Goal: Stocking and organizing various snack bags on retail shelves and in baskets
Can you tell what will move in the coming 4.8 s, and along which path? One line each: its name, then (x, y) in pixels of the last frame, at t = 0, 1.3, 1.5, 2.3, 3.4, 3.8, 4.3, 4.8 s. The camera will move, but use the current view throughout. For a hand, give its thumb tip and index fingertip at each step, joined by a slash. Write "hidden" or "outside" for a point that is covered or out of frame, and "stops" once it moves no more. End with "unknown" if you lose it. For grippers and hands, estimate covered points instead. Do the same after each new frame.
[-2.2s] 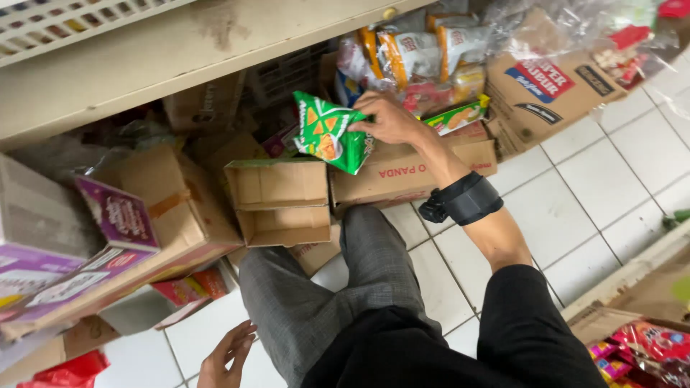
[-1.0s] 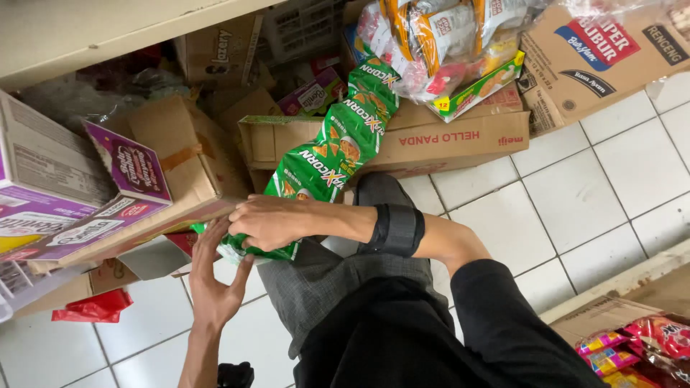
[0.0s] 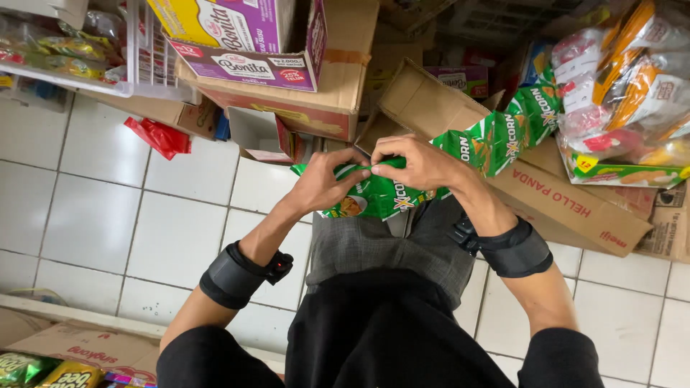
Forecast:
strip of green Maxicorn snack bags: (437, 172) (429, 176) (427, 179) (533, 211) (530, 229) (534, 219) (535, 213) (558, 235)
left hand: (366, 174)/(364, 165) (382, 159)/(378, 151) (381, 159)/(377, 152) (478, 238)/(473, 230) (583, 233)/(600, 229) (588, 218)/(605, 209) (590, 204)/(607, 191) (610, 241)/(630, 230)
right hand: (377, 174)/(377, 167) (397, 152)/(396, 155) (395, 153)/(394, 156) (560, 270)/(554, 268) (574, 242)/(578, 239) (571, 224)/(569, 217) (577, 207)/(571, 200) (623, 243)/(612, 239)

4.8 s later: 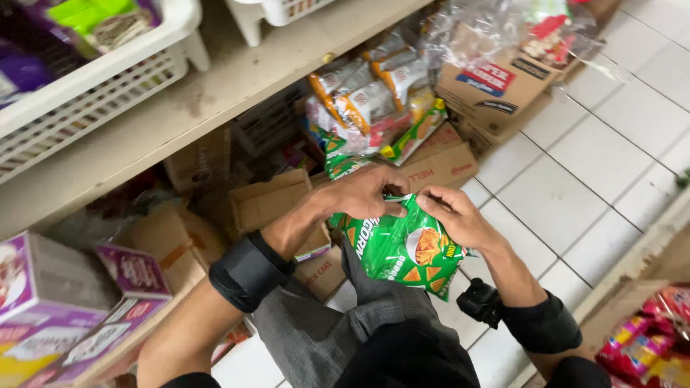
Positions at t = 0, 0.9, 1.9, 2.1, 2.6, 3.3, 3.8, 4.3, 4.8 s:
strip of green Maxicorn snack bags: (388, 235) (378, 239) (372, 245) (375, 248) (384, 248) (388, 251) (381, 252) (384, 258) (383, 258)
left hand: (403, 216)/(407, 198) (399, 222)/(398, 215) (391, 235)/(390, 218) (384, 241)/(389, 216) (392, 237)/(396, 219) (398, 249)/(404, 232) (395, 258)/(399, 241) (400, 259)/(397, 241) (388, 262)/(380, 240)
right hand: (419, 205)/(416, 206) (407, 228)/(405, 228) (404, 226)/(397, 229) (402, 227)/(395, 227) (404, 234)/(403, 232) (409, 253)/(413, 247) (409, 258)/(409, 253) (411, 263)/(414, 256) (404, 260)/(405, 254)

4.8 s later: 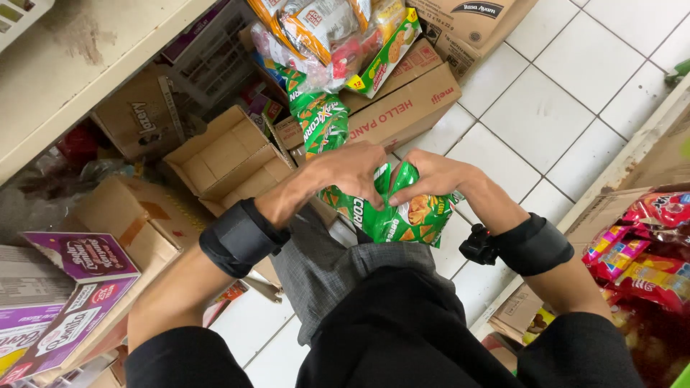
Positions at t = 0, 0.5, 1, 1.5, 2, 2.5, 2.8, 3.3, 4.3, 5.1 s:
strip of green Maxicorn snack bags: (372, 205) (380, 203) (384, 197) (373, 203) (358, 104) (238, 39) (94, 80) (210, 209) (160, 262) (166, 259)
left hand: (377, 209)/(368, 185) (381, 201)/(388, 182) (383, 206)/(391, 196) (374, 205)/(376, 189) (366, 120)/(358, 115) (255, 82)/(241, 71) (152, 133)/(156, 122) (202, 268)/(207, 278) (98, 273)/(87, 271) (116, 253)/(103, 249)
right hand: (395, 204)/(396, 197) (395, 204)/(401, 197) (396, 202)/(397, 198) (389, 198)/(388, 189) (423, 129)/(414, 135) (342, 26)/(332, 5) outside (189, 176)/(198, 173) (153, 230)/(154, 224) (151, 219)/(153, 220)

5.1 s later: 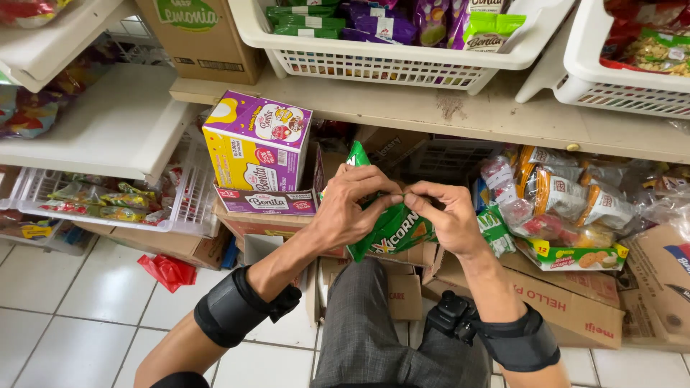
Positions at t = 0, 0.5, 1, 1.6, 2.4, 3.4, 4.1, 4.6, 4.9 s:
strip of green Maxicorn snack bags: (397, 224) (390, 235) (366, 209) (398, 194) (410, 201) (401, 205) (409, 207) (402, 212) (391, 201)
left hand: (396, 200)/(395, 192) (379, 228)/(384, 202) (350, 187)/(357, 182) (411, 173)/(412, 160) (414, 178)/(424, 164) (401, 183)/(411, 170) (399, 188)/(411, 172) (411, 185)/(409, 171) (368, 177)/(394, 157)
right hand: (408, 199)/(403, 200) (401, 212)/(402, 207) (373, 193)/(374, 188) (432, 166)/(428, 169) (440, 171)/(433, 173) (422, 177)/(422, 184) (424, 180)/(419, 181) (422, 180)/(420, 184) (405, 184)/(406, 178)

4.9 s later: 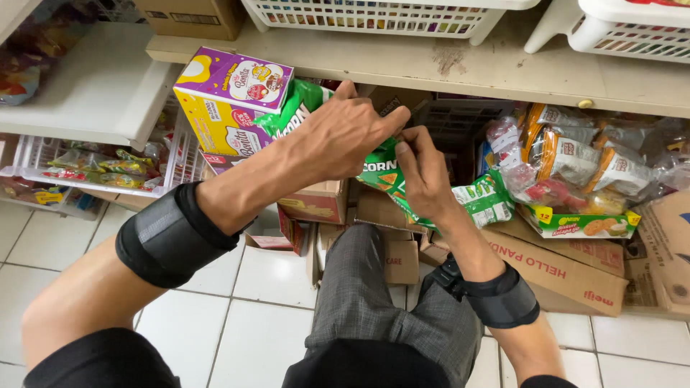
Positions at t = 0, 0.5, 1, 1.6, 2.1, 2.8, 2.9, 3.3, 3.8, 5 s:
strip of green Maxicorn snack bags: (383, 169) (373, 173) (381, 175) (377, 174) (385, 173) (384, 182) (387, 180) (398, 184) (384, 186) (344, 185)
left hand: (358, 143)/(385, 121) (359, 153)/(369, 143) (371, 165)/(371, 147) (355, 162)/(365, 142) (354, 158)/(359, 141) (343, 156)/(338, 149) (344, 159)/(344, 155) (358, 164)/(370, 154) (367, 152)/(349, 151) (308, 199)/(293, 183)
right hand: (398, 151)/(400, 144) (381, 163)/(380, 149) (391, 160)/(386, 154) (377, 166)/(379, 153) (377, 161)/(373, 143) (369, 168)/(367, 150) (377, 166)/(371, 149) (384, 172)/(380, 155) (368, 161)/(370, 150) (332, 191)/(331, 172)

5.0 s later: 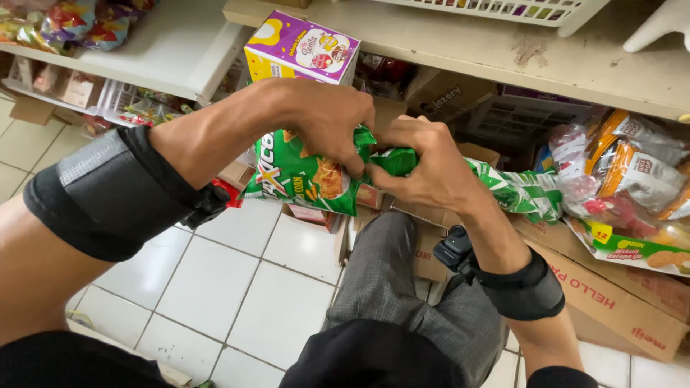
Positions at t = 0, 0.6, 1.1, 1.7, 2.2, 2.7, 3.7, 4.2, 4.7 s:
strip of green Maxicorn snack bags: (390, 164) (392, 168) (392, 170) (401, 169) (400, 158) (427, 168) (441, 175) (430, 177) (426, 181)
left hand: (352, 175)/(338, 156) (356, 171)/(342, 155) (357, 159)/(345, 149) (372, 153)/(362, 141) (369, 151)/(383, 129) (394, 152)/(381, 152) (395, 179)/(391, 161) (385, 183)/(372, 174) (372, 133)/(363, 129)
right hand: (377, 170)/(378, 149) (376, 173)/(375, 155) (375, 157)/(379, 147) (389, 152)/(389, 145) (394, 156)/(398, 147) (412, 158)/(412, 148) (421, 164)/(411, 155) (408, 180)/(412, 170) (402, 173)/(408, 172)

